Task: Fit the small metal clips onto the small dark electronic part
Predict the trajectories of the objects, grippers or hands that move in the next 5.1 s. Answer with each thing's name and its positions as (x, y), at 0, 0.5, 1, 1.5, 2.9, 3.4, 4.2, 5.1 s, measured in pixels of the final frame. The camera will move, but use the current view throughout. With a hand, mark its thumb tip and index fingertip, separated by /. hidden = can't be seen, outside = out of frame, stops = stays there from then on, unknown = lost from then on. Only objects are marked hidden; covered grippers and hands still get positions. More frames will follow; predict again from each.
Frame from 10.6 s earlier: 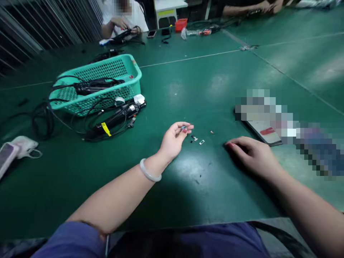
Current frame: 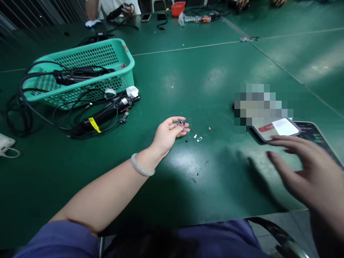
small dark electronic part: (181, 123) (181, 126) (185, 126) (187, 128) (189, 128) (190, 130) stops
small silver metal clip: (195, 136) (196, 136) (192, 129) (189, 126) (195, 127) (194, 128) stops
left hand: (183, 125)/(185, 120) (183, 126)/(185, 121) (184, 127)/(188, 121) (189, 130)/(186, 126) (193, 132)/(189, 126) (195, 136)/(188, 129) stops
right hand: (254, 153)/(255, 145) (200, 136)/(196, 133) (196, 128)/(194, 131) (192, 126)/(190, 129) (200, 126)/(195, 126) (197, 126)/(197, 123) (197, 124)/(199, 121) (195, 128)/(195, 126)

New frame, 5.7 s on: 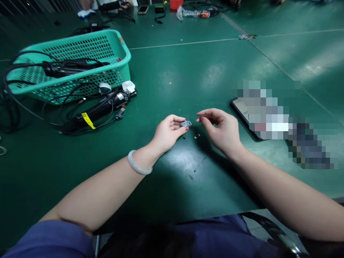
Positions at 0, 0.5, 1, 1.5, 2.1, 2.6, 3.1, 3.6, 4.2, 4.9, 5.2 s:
rectangular metal frame clip: (197, 135) (197, 135) (197, 135) (197, 135) (197, 135) (197, 135) (196, 135) (192, 126) (191, 124) (191, 124) (194, 122)
tiny black piece: (184, 138) (185, 136) (194, 123) (192, 124) (192, 123) (191, 123) (192, 123) hidden hidden hidden hidden
right hand: (201, 119)/(196, 117) (186, 135)/(185, 136) (195, 122)/(194, 124) (194, 124)/(192, 124) (195, 125)/(194, 124) (198, 125)/(195, 123) (198, 132)/(196, 135) (194, 127)/(192, 127) (193, 123)/(191, 125) (195, 125)/(194, 127) (202, 120)/(198, 123)

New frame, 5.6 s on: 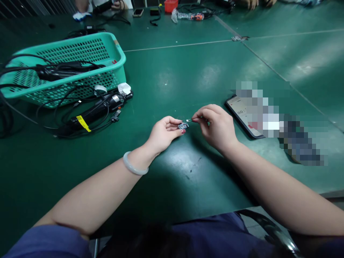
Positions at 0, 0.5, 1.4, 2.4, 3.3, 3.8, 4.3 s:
small dark electronic part: (183, 125) (183, 127) (182, 127) (182, 126) (115, 141) hidden hidden
rectangular metal frame clip: (189, 120) (186, 125) (185, 126) (184, 126) hidden hidden hidden
left hand: (188, 132)/(180, 124) (188, 133)/(181, 126) (188, 133)/(180, 125) (188, 132)/(180, 124) (112, 143)/(113, 137) unknown
right hand: (197, 117)/(194, 122) (191, 120)/(187, 125) (190, 122)/(187, 126) (190, 122)/(188, 124) (191, 120)/(187, 121) stops

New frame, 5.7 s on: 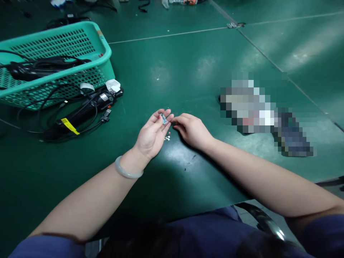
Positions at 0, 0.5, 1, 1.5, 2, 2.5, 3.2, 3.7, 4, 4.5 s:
small dark electronic part: (164, 119) (169, 119) (171, 120) (171, 120) (170, 120) (169, 121) (158, 116) (161, 117) (165, 119) (170, 122)
left hand: (163, 116)/(163, 112) (169, 119)/(170, 111) (173, 124)/(174, 113) (176, 125)/(174, 111) (177, 126)/(174, 110) (176, 125)/(173, 113) (163, 117)/(160, 113) (164, 118)/(165, 111) (165, 118)/(168, 113) (171, 119)/(171, 117)
right hand: (176, 125)/(170, 125) (175, 122)/(176, 121) (171, 116)/(175, 120) (172, 117)/(175, 121) (172, 115)/(176, 121) (170, 117)/(176, 122) (172, 131)/(170, 125) (174, 132)/(171, 136) (177, 121)/(175, 123) (174, 123)/(172, 122)

